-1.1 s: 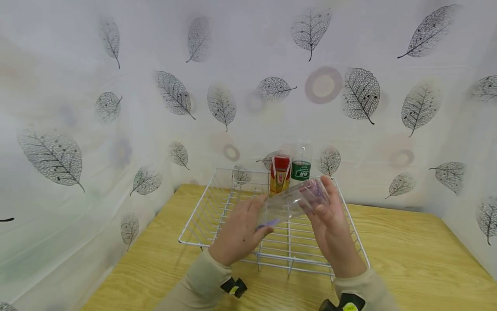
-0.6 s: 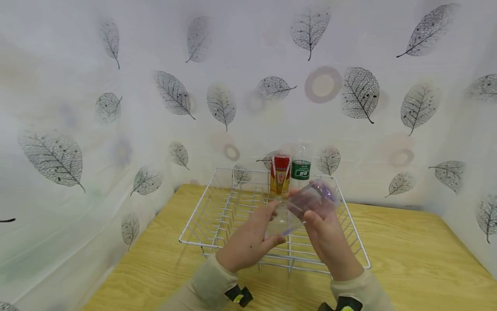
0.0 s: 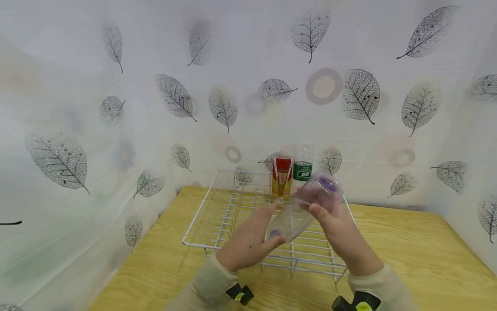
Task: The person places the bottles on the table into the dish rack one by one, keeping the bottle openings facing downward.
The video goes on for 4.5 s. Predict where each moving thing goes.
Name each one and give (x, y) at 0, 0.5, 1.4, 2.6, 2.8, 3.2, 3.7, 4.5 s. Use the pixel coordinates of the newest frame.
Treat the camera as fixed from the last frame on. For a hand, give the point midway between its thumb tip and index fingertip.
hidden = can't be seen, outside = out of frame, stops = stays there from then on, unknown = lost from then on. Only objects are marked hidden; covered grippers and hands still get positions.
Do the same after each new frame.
clear plastic bottle with purple label: (304, 209) (326, 192) (334, 180) (324, 177) stops
left hand: (284, 220) (251, 217) (208, 202) (201, 207) stops
right hand: (309, 190) (332, 171) (341, 159) (326, 160) (325, 160) (325, 160) (327, 159) (328, 157)

